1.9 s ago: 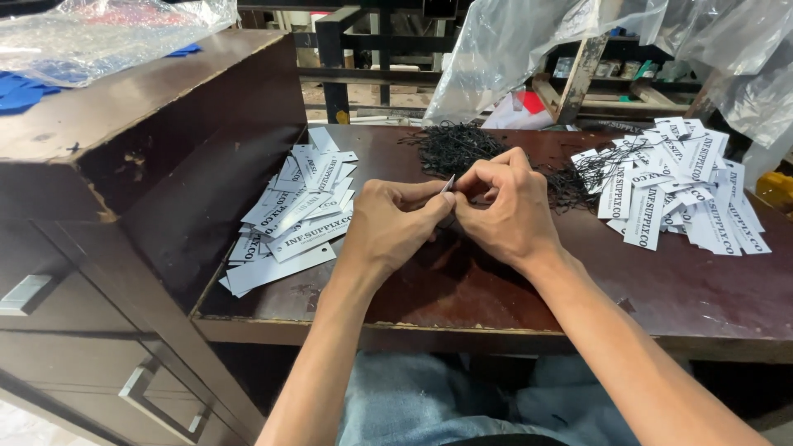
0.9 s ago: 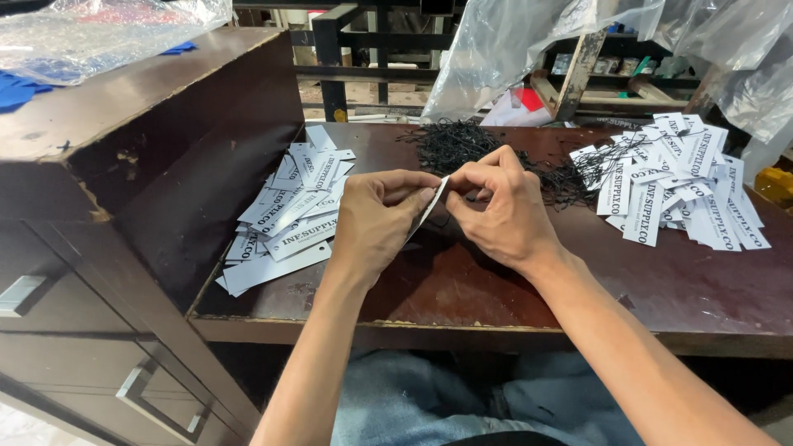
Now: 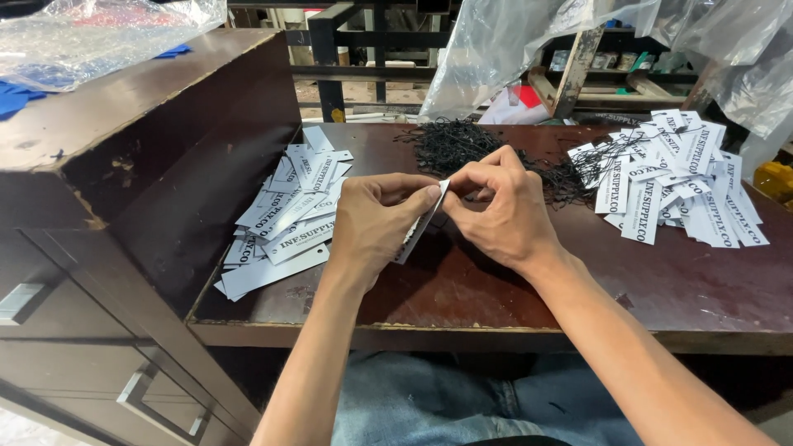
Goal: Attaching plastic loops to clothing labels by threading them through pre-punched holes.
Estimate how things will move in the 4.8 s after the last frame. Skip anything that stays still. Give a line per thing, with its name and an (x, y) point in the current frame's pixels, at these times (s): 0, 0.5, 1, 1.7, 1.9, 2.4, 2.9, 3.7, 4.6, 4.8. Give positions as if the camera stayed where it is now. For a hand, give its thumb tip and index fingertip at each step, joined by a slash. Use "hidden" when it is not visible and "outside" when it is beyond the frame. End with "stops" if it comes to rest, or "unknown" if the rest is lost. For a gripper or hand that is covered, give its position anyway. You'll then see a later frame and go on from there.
white printed clothing label: (421, 223) (415, 226) (433, 226) (433, 226) (432, 226) (411, 190) (398, 177) (426, 159) (468, 134) (480, 127)
black string loop: hidden hidden hidden hidden hidden (399, 213) (387, 210) (382, 141) (396, 135) (420, 127)
left hand: (437, 188)/(439, 175) (432, 187)/(432, 185) (432, 190)/(431, 179) (439, 193)/(432, 183) (433, 188)/(431, 180) (388, 164)/(383, 159) (369, 156)/(363, 152) (357, 156)/(352, 154) (325, 177)/(322, 168) (338, 178)/(334, 169)
right hand: (439, 195)/(446, 193) (438, 198)/(441, 199) (429, 195)/(438, 201) (433, 192)/(435, 195) (427, 191)/(433, 196) (435, 204)/(438, 219) (431, 208)/(428, 209) (448, 194)/(447, 203) (486, 175)/(479, 184) (493, 169)/(489, 178)

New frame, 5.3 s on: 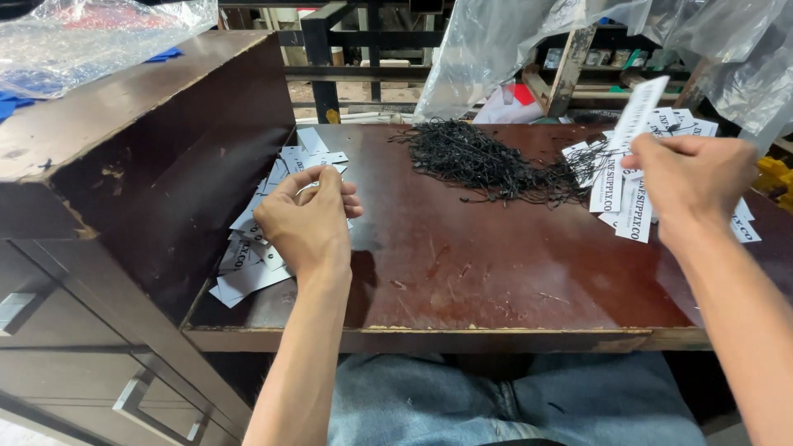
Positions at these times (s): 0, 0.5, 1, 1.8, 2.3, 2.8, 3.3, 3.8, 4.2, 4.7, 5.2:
white printed clothing label: (637, 119) (657, 144) (652, 149) stops
black string loop: hidden hidden hidden (432, 188) (420, 195) (412, 193) (414, 195) (403, 189) (389, 171) (377, 180) (408, 208)
left hand: (330, 179)/(338, 176) (389, 171)/(397, 183) (402, 185)/(405, 194) (412, 187)/(423, 188) (411, 186)/(408, 176) (408, 196)/(419, 174) (415, 201)/(422, 181) (398, 183)/(405, 170) (346, 167)/(346, 153) (308, 167)/(300, 153) (379, 182)/(381, 166)
right hand: (644, 158)/(632, 147) (666, 171)/(656, 171) (541, 161)/(538, 170) (450, 188)/(446, 190) (409, 175)/(424, 160) (415, 176)/(442, 148) (413, 176)/(453, 147) (402, 186)/(437, 161) (434, 188)/(444, 176) (445, 189)/(446, 182) (466, 162)/(458, 158)

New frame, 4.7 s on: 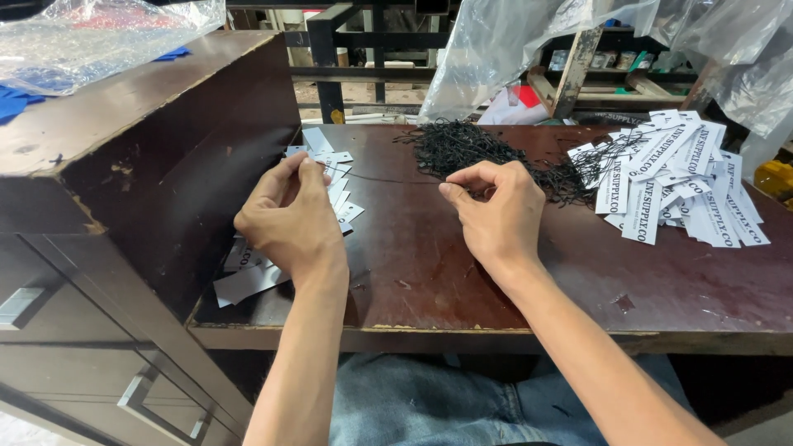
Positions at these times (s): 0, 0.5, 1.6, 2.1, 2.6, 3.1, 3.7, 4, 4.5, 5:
white printed clothing label: hidden hidden hidden hidden (411, 179) (430, 199) (426, 206) (427, 207) (430, 209) (436, 212)
black string loop: (384, 180) (415, 208) (420, 216) (420, 215) (421, 215) (440, 220) hidden hidden hidden hidden
left hand: (315, 165)/(308, 152) (385, 181)/(388, 166) (336, 180)/(318, 163) (312, 176)/(319, 178) (388, 178)/(401, 176) (432, 196)/(441, 174) (444, 196)/(430, 167) (445, 198)/(432, 169) (448, 198)/(434, 171) (457, 197)/(433, 175)
right hand: (452, 189)/(452, 183) (474, 162)/(465, 158) (447, 190)/(444, 179) (446, 191)/(440, 182) (441, 191)/(436, 183) (440, 185)/(433, 174) (433, 184)/(429, 168) (439, 187)/(436, 172) (448, 181)/(450, 164) (447, 179)/(452, 163)

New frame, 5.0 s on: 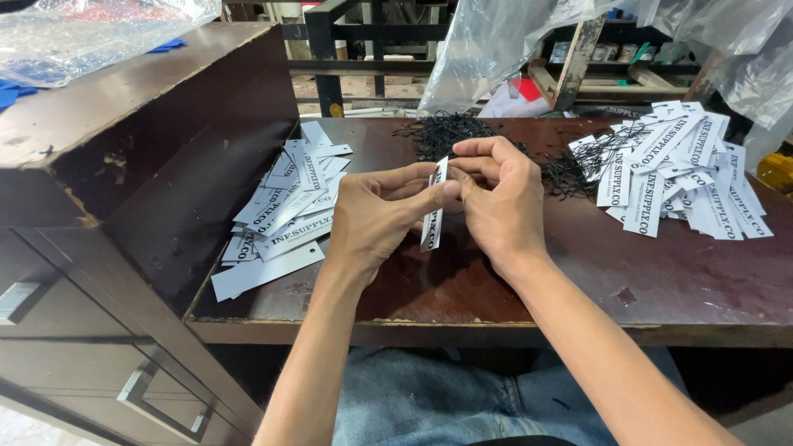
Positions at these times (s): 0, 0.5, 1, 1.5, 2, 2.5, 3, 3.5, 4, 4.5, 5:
white printed clothing label: (435, 204) (438, 218) (441, 218) (429, 207) (382, 176) (396, 162) (432, 149) (475, 143) (521, 127) (697, 128) (697, 142)
black string loop: hidden hidden hidden (405, 213) (386, 205) (357, 142) (369, 135) (386, 132) (451, 128) (640, 134) hidden
left hand: (455, 189)/(432, 167) (426, 184)/(426, 174) (423, 183)/(422, 177) (403, 176)/(401, 167) (351, 159)/(346, 153) (345, 160)/(339, 151) (330, 161)/(325, 153) (326, 158)/(318, 150) (354, 161)/(339, 156) (351, 151)/(352, 163) (365, 152)/(367, 166)
right hand: (446, 171)/(451, 154) (430, 175)/(439, 159) (419, 177)/(432, 163) (424, 155)/(431, 163) (410, 199)/(410, 187) (421, 187)/(421, 178) (457, 175)/(456, 166) (497, 167)/(498, 160) (540, 158)/(544, 150) (700, 144)/(703, 140) (700, 148)/(701, 159)

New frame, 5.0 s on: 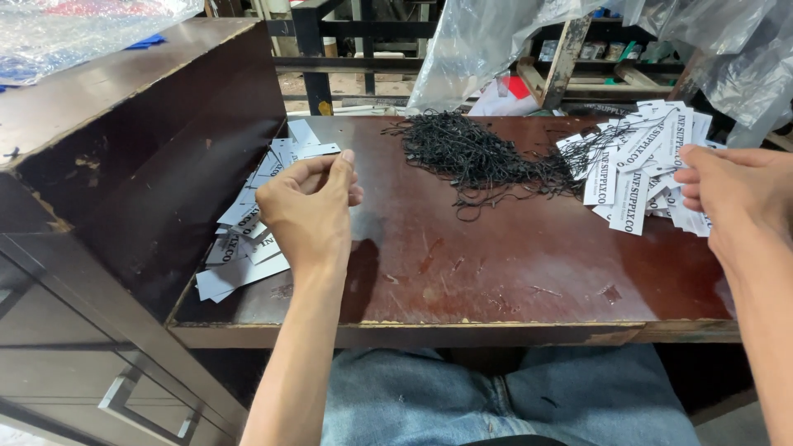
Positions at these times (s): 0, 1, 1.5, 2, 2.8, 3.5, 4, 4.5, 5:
black string loop: hidden (472, 205) (471, 199) (468, 205) (434, 204) (440, 200) (414, 168) (375, 161) (375, 179)
left hand: (350, 151)/(353, 166) (376, 166)/(379, 166) (388, 177)/(388, 176) (400, 183)/(405, 181) (417, 210)/(442, 188) (434, 203)/(441, 199) (366, 163)/(373, 154) (282, 156)/(301, 157) (319, 162)/(346, 175)
right hand: (683, 146)/(684, 157) (493, 200)/(491, 201) (497, 183)/(494, 198) (474, 179)/(477, 185) (424, 196)/(443, 182) (428, 175)/(439, 187) (467, 191)/(469, 184) (470, 197)/(467, 188) (426, 207)/(420, 174)

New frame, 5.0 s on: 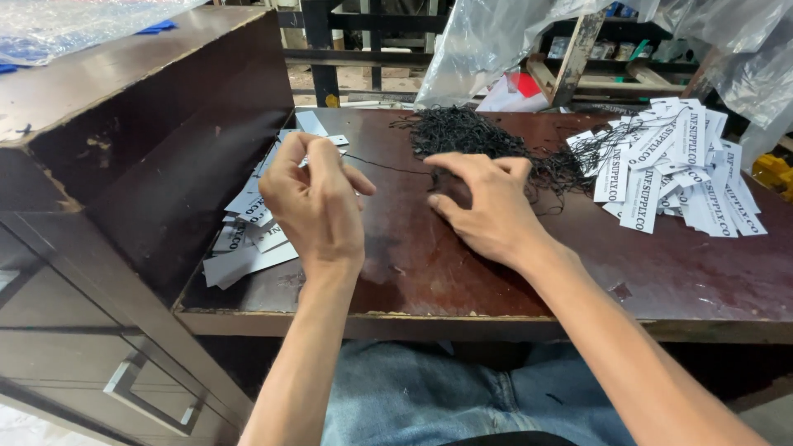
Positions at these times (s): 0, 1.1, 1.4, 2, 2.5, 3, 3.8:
black string loop: (388, 167) (430, 180) (436, 188) (423, 209) (409, 213) stops
left hand: (332, 148)/(358, 163) (423, 185)/(429, 185) (430, 189)/(435, 183) (372, 192)/(363, 197) (320, 172)/(307, 165) (309, 176)/(296, 163) (291, 168)/(293, 151)
right hand: (437, 199)/(430, 166) (433, 173)/(429, 172) (436, 172)/(434, 169) (449, 175)/(448, 167) stops

